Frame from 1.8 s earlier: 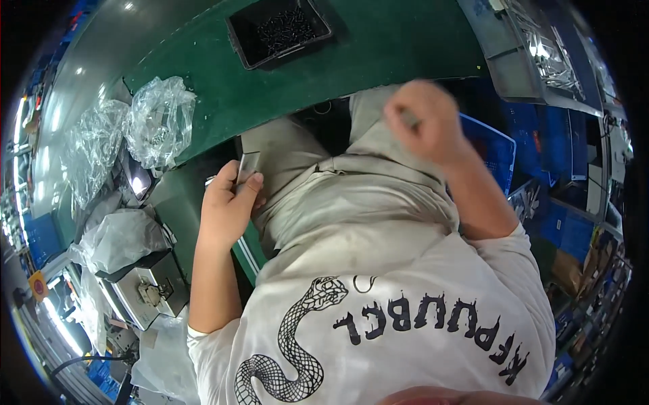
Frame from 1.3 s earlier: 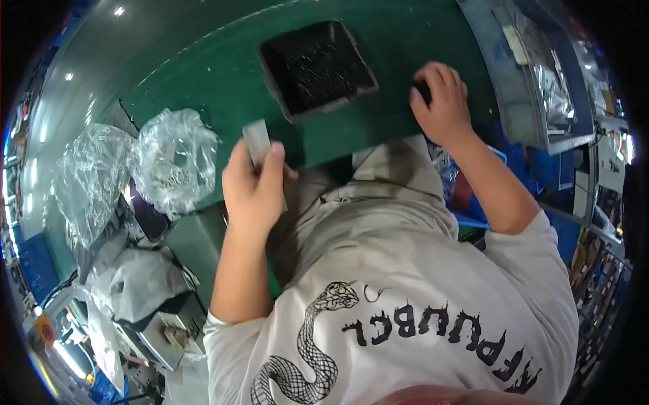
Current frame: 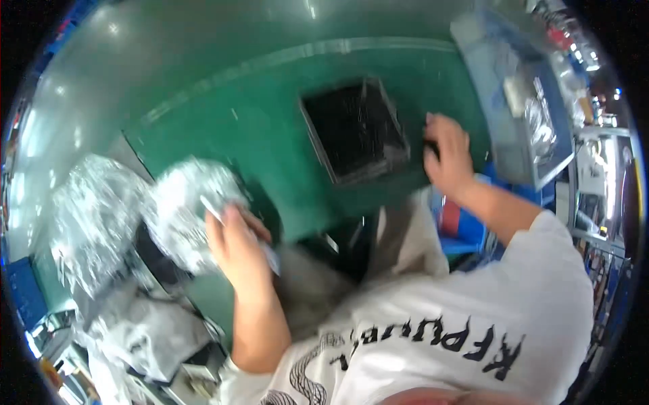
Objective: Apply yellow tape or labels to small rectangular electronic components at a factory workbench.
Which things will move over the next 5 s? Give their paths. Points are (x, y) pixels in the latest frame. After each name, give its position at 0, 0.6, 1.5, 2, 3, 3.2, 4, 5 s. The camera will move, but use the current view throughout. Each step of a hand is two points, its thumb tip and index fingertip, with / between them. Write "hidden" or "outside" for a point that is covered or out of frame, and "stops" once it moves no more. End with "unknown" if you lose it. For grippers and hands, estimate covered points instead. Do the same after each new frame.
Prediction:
flat silver metal strip: (241, 235) (221, 213) (187, 231) (191, 243) (224, 242) (225, 235) (227, 199) (249, 154)
yellow tape roll: hidden hidden hidden hidden hidden hidden (442, 236) (371, 26)
left hand: (229, 204)/(237, 202) (203, 183)/(212, 182) (184, 225)/(186, 223) (188, 235)/(188, 233) (200, 226)/(204, 225) (209, 214)/(211, 215) (220, 169)/(222, 172) (244, 121)/(251, 126)
right hand: (431, 149)/(430, 130) (325, 241)/(317, 242) (180, 160)/(170, 158) (185, 191)/(175, 188) (269, 199)/(262, 192) (309, 199)/(301, 191) (446, 249)/(451, 238) (388, 50)/(395, 34)

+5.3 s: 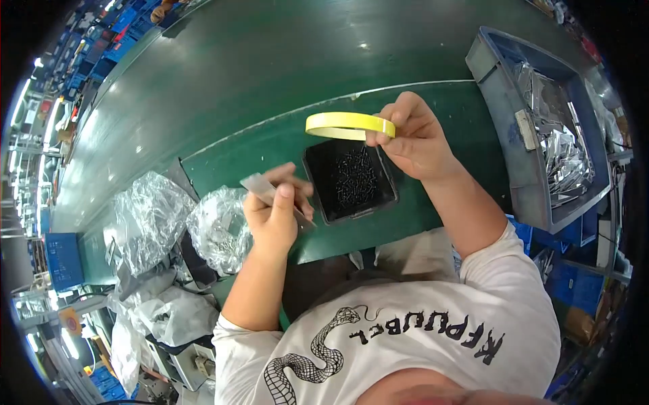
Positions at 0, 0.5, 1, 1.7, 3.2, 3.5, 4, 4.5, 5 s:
flat silver metal strip: (278, 199) (273, 205) (270, 197) (289, 191) (270, 187) (272, 181) (282, 184) (308, 204) (333, 209)
yellow tape roll: (350, 128) (318, 198) (322, 182) (345, 207) (318, 181) (322, 195) (315, 193) (318, 162) (319, 174)
left hand: (288, 183)/(289, 168) (286, 182)/(278, 162) (299, 183)/(283, 191) (314, 191)/(302, 207) (296, 180)/(286, 171) (296, 176)/(300, 171) (292, 174)/(295, 174) (340, 199)/(314, 204) (343, 204)/(332, 198)
right hand: (388, 139)/(397, 115) (360, 221)/(355, 196) (349, 210)/(347, 200) (375, 249)/(372, 245) (354, 196)/(344, 194) (358, 213)/(350, 212) (352, 226)/(343, 206) (364, 143)/(373, 146) (348, 209)/(331, 192)

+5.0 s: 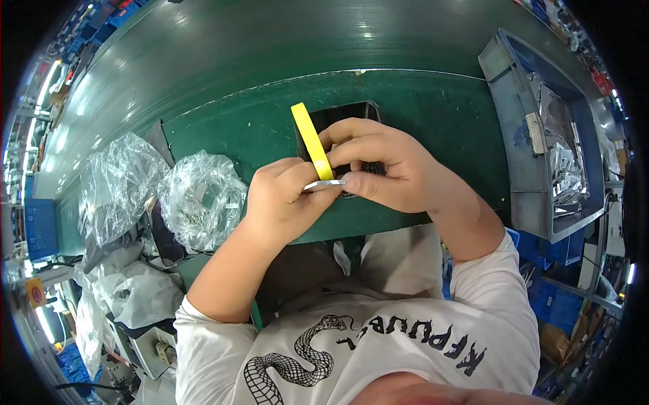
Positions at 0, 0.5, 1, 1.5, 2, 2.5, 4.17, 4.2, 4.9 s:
flat silver metal strip: (322, 186) (324, 197) (270, 177) (278, 181) (281, 181) (280, 175) (393, 286) stops
yellow tape roll: (312, 143) (343, 130) (341, 132) (344, 132) (342, 135) (342, 135) (446, 277) stops
left hand: (334, 183)/(323, 174) (337, 186)/(339, 166) (303, 157)/(298, 158) (316, 167)/(299, 145) (314, 173)/(302, 159) (312, 171)/(290, 191) (408, 280)/(401, 280) (409, 281)/(401, 280) (411, 286)/(400, 285)
right hand: (343, 184)/(325, 163) (356, 162)/(344, 154) (346, 175)/(347, 164) (349, 177)/(345, 168) (348, 181)/(343, 171) (345, 182)/(344, 170) (429, 277)/(427, 277) stops

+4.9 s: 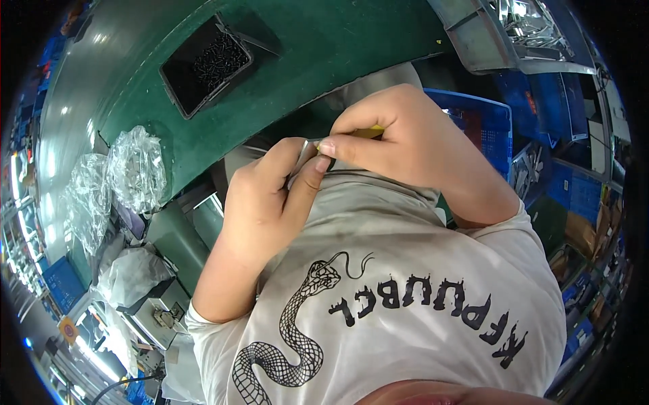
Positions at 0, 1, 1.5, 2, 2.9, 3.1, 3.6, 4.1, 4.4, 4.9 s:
flat silver metal strip: (300, 169) (277, 152) (277, 144) (280, 144) (283, 146) (277, 141) (279, 139) (280, 140) (279, 139) (276, 146)
yellow tape roll: (365, 135) (328, 131) (326, 130) (326, 137) (325, 136) (325, 137) (327, 140) (327, 141) (331, 140) (328, 135)
left hand: (321, 164)/(306, 166) (288, 138)/(273, 110) (282, 136)/(271, 113) (281, 141)/(271, 109) (282, 138)/(274, 117) (281, 137)/(268, 111) (285, 142)/(268, 124) (287, 142)/(268, 107) (282, 134)/(266, 106) (282, 131)/(275, 117)
right hand: (334, 148)/(342, 146) (329, 149)/(308, 131) (320, 146)/(298, 125) (321, 152)/(299, 134) (320, 155)/(299, 132) (321, 158)/(298, 133) (313, 189)/(286, 165) (313, 193)/(286, 169) (324, 189)/(299, 166) (320, 182)/(297, 160)

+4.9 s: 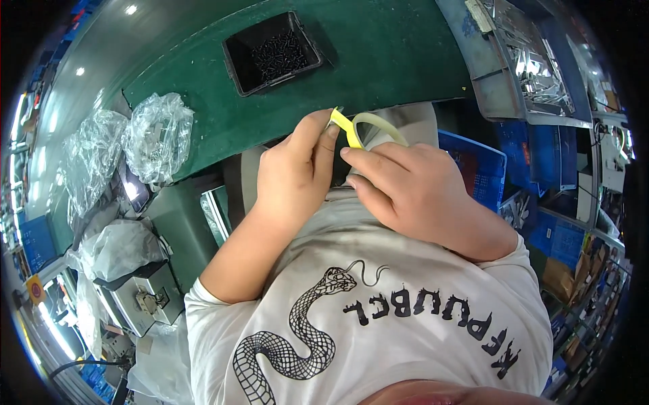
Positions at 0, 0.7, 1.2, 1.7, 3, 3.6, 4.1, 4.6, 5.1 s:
flat silver metal strip: (322, 145) (322, 160) (323, 167) (318, 158) (320, 158) (317, 150) (320, 162) (312, 170) (312, 105)
yellow tape roll: (379, 143) (388, 144) (392, 142) (392, 139) (394, 136) (397, 131) (398, 130) (388, 127) (368, 42)
left hand: (332, 132)/(328, 119) (327, 134)/(332, 126) (327, 132)/(334, 127) (341, 147)/(323, 136) (348, 155)/(319, 134) (325, 134)/(325, 116) (319, 134)/(328, 126) (322, 126)/(326, 130) (300, 63)/(295, 77)
right hand: (361, 183)/(350, 158) (378, 160)/(353, 133) (384, 157)/(353, 129) (385, 157)/(354, 131) (386, 153)/(350, 130) (386, 152)/(355, 126) (386, 148)/(356, 124) (378, 152)/(346, 131) (355, 65)/(324, 55)

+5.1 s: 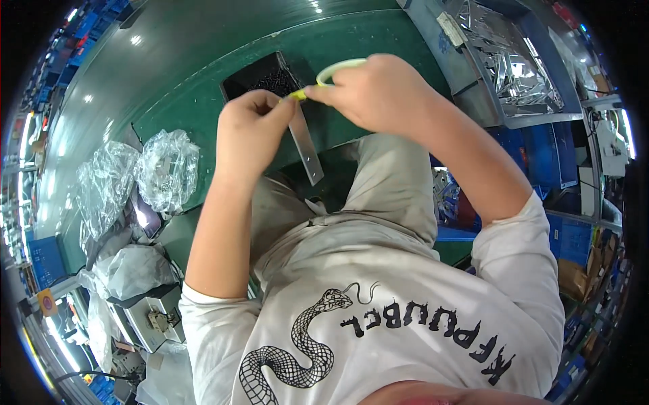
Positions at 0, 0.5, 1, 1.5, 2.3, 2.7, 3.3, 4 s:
flat silver metal strip: (303, 140) (300, 118) (301, 112) (258, 186) (325, 211) (419, 213) hidden hidden
left hand: (289, 102)/(286, 115) (277, 74)/(278, 85) (274, 72)/(273, 82) (225, 146)/(234, 143) (320, 180)/(333, 170) (379, 233)/(380, 174) (219, 176)/(202, 160) (235, 186)/(214, 164)
right hand: (338, 99)/(310, 93) (314, 71)/(299, 72) (328, 72)/(316, 69) (354, 147)/(340, 122) (324, 242)/(331, 240) (416, 233)/(417, 229) (502, 76)/(505, 72) (457, 17)/(465, 26)

